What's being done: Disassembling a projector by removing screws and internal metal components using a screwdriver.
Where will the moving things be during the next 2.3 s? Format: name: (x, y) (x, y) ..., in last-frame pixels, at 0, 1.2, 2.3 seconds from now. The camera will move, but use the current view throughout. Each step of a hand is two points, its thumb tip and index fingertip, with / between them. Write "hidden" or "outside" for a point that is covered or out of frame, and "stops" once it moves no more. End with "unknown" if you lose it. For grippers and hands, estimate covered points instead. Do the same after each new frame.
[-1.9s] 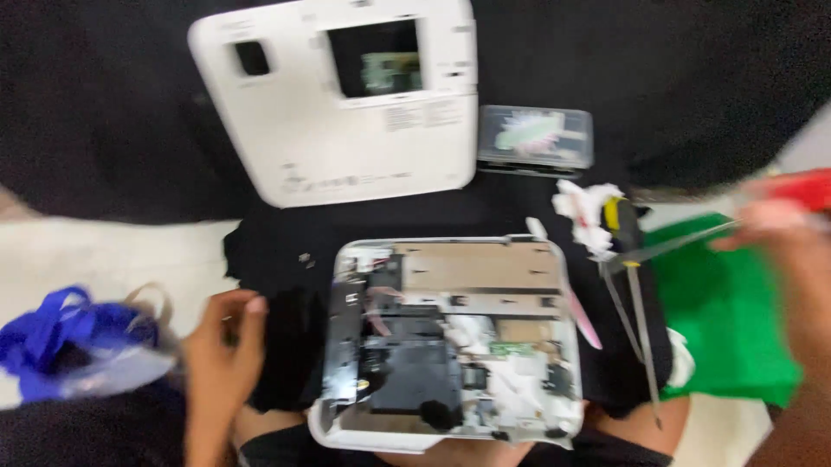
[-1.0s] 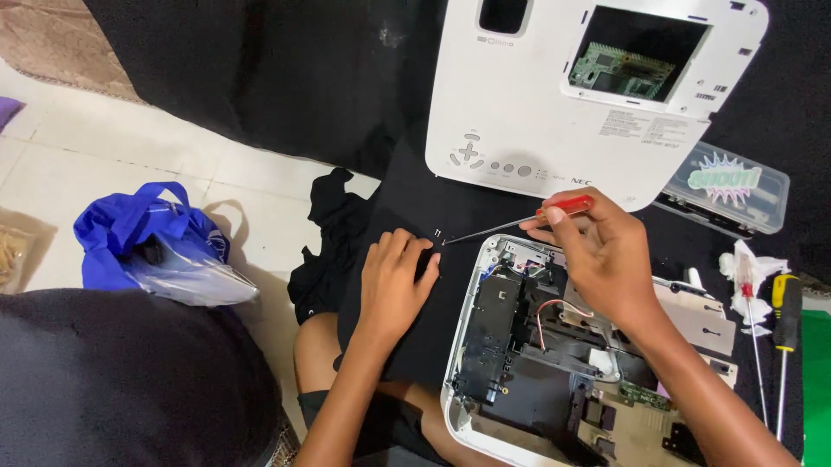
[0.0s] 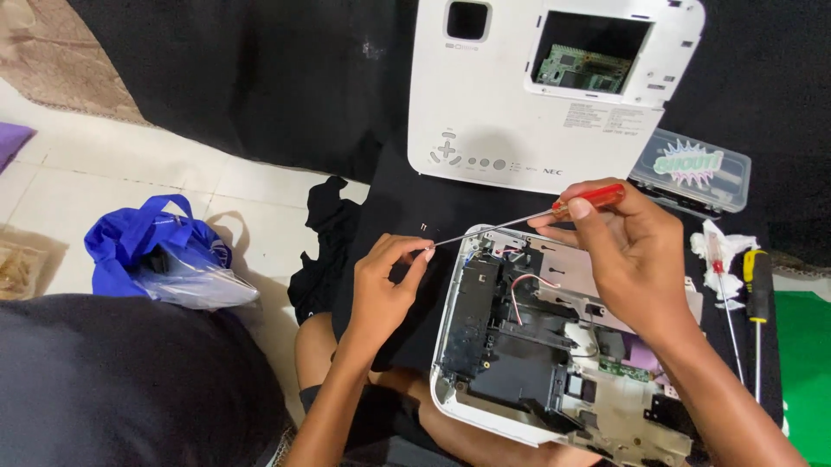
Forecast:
long red-handled screwdriver: (535, 217) (582, 270) (728, 263)
small silver screw: (431, 246) (462, 259) (502, 251)
left hand: (429, 253)/(433, 247) (463, 272)/(471, 263) (505, 263)/(509, 246)
right hand: (578, 207)/(562, 205) (608, 280)/(596, 261) (779, 262)/(759, 257)

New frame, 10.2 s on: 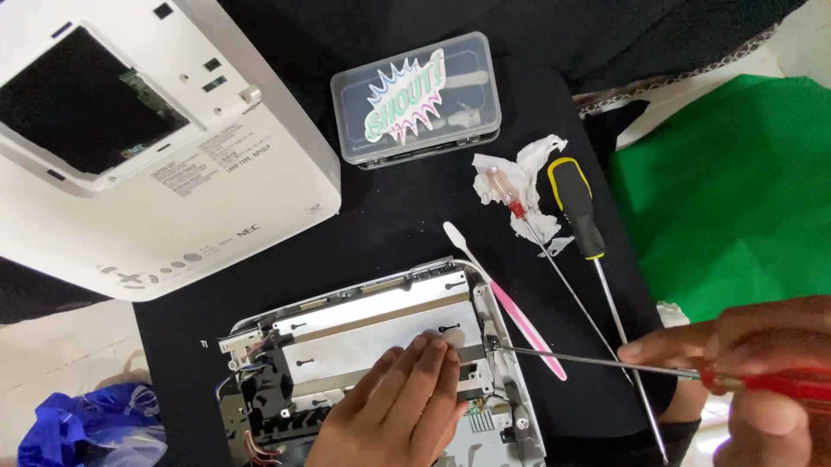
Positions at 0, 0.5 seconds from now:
long red-handled screwdriver: (695, 375) (712, 385)
left hand: (465, 410)/(454, 366) (457, 374)/(450, 375)
right hand: (731, 384)/(650, 359) (754, 385)/(658, 360)

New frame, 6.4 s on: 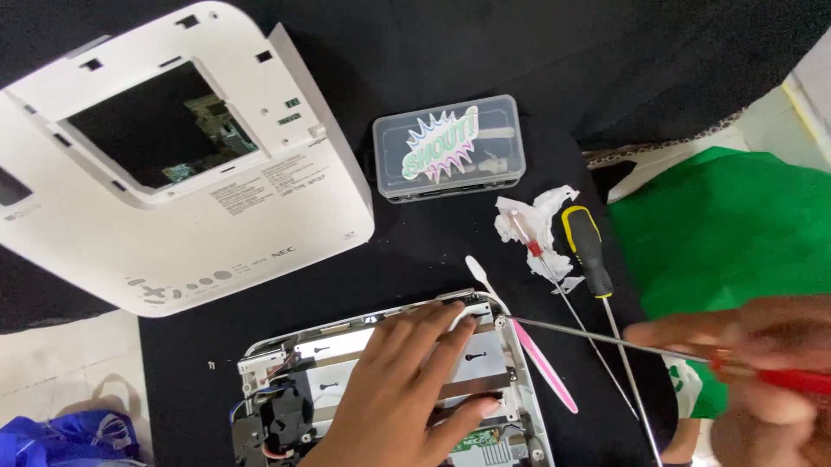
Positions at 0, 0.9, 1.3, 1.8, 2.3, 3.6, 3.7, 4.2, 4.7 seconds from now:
long red-handled screwdriver: (708, 362) (588, 332) (571, 337) (523, 285) (475, 277) (481, 280) (480, 284) (470, 289) (485, 316)
left hand: (493, 401)/(476, 325) (493, 403)/(472, 324) (484, 396)/(471, 321) (497, 316)/(506, 315) (483, 311)/(484, 320) (479, 318)/(469, 335) (476, 321)/(467, 335) (482, 323)/(481, 331) (482, 331)/(510, 301)
right hand: (796, 382)/(751, 341) (595, 341)/(593, 325) (549, 356)/(556, 311) (493, 313)/(546, 306) (499, 309)/(449, 271) (473, 327)/(482, 295) (471, 328)/(506, 305) (501, 327)/(441, 272) (500, 374)/(433, 313)

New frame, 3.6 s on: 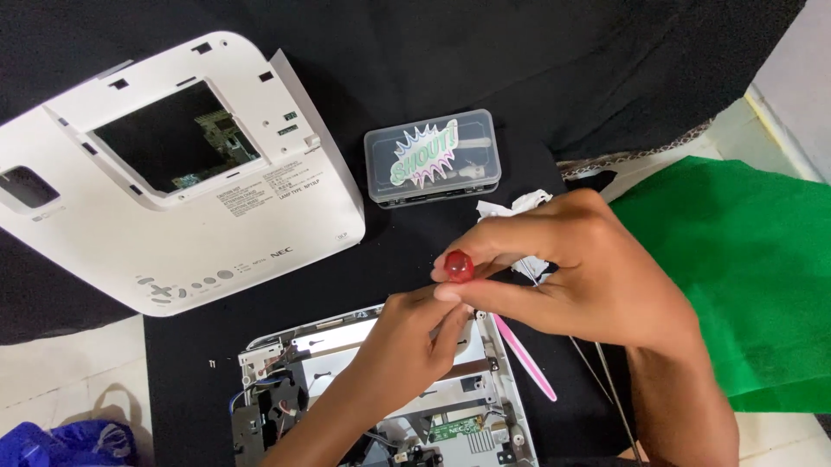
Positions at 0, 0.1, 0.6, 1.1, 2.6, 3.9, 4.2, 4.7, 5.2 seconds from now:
long red-handled screwdriver: (458, 269) (458, 272) (448, 276) (460, 298) (469, 295) (456, 283) (472, 290) (723, 325) (584, 451)
left hand: (461, 309)/(453, 325) (459, 312)/(451, 325) (464, 313)/(463, 321) (464, 320)/(488, 291) (459, 324)/(492, 310) (458, 317)/(486, 313) (463, 320)/(477, 314) outside/(397, 388) outside
right hand: (443, 298)/(452, 272) (441, 299)/(473, 281) (464, 295)/(415, 250) (461, 329)/(408, 284) (447, 324)/(466, 295) (435, 305)/(442, 288) (439, 328)/(410, 291) (818, 318)/(758, 266) outside/(643, 451)

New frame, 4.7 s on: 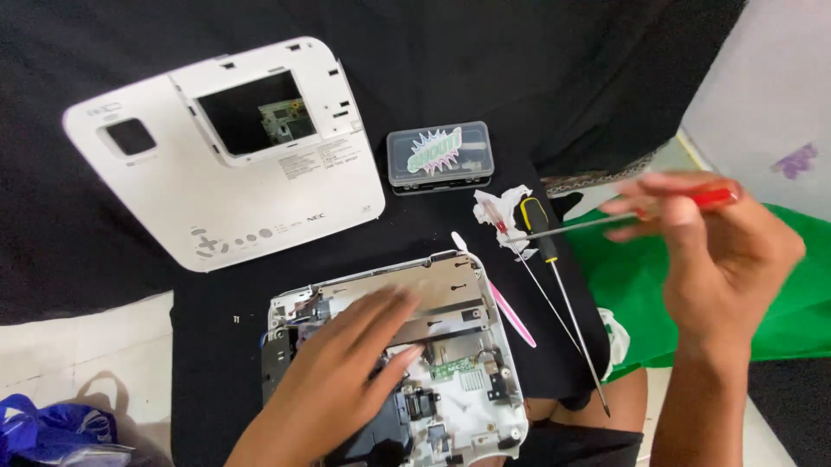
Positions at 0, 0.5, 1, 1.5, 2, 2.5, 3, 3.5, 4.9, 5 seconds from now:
long red-handled screwdriver: (630, 215) (552, 343) (225, 306) (245, 294) (243, 296) (319, 313) (284, 305) (281, 296) (319, 328) (321, 328)
small silver screw: (236, 318) (236, 318) (236, 318) (236, 318) (236, 320) (245, 317) (254, 313) (259, 308) (273, 326) (274, 326)
left hand: (412, 359)/(415, 297) outside outside outside/(246, 466) outside outside (212, 352)/(223, 329) (230, 337)/(235, 331) (229, 372)/(244, 358) (231, 372)/(245, 360)
right hand: (671, 194)/(647, 181) (600, 379)/(593, 339) (234, 293)/(242, 292) (255, 278)/(259, 280) (252, 279)/(258, 279) (336, 304)/(337, 301) (306, 288)/(306, 290) (302, 278)/(302, 281) (352, 311)/(345, 310) (356, 312)/(347, 311)

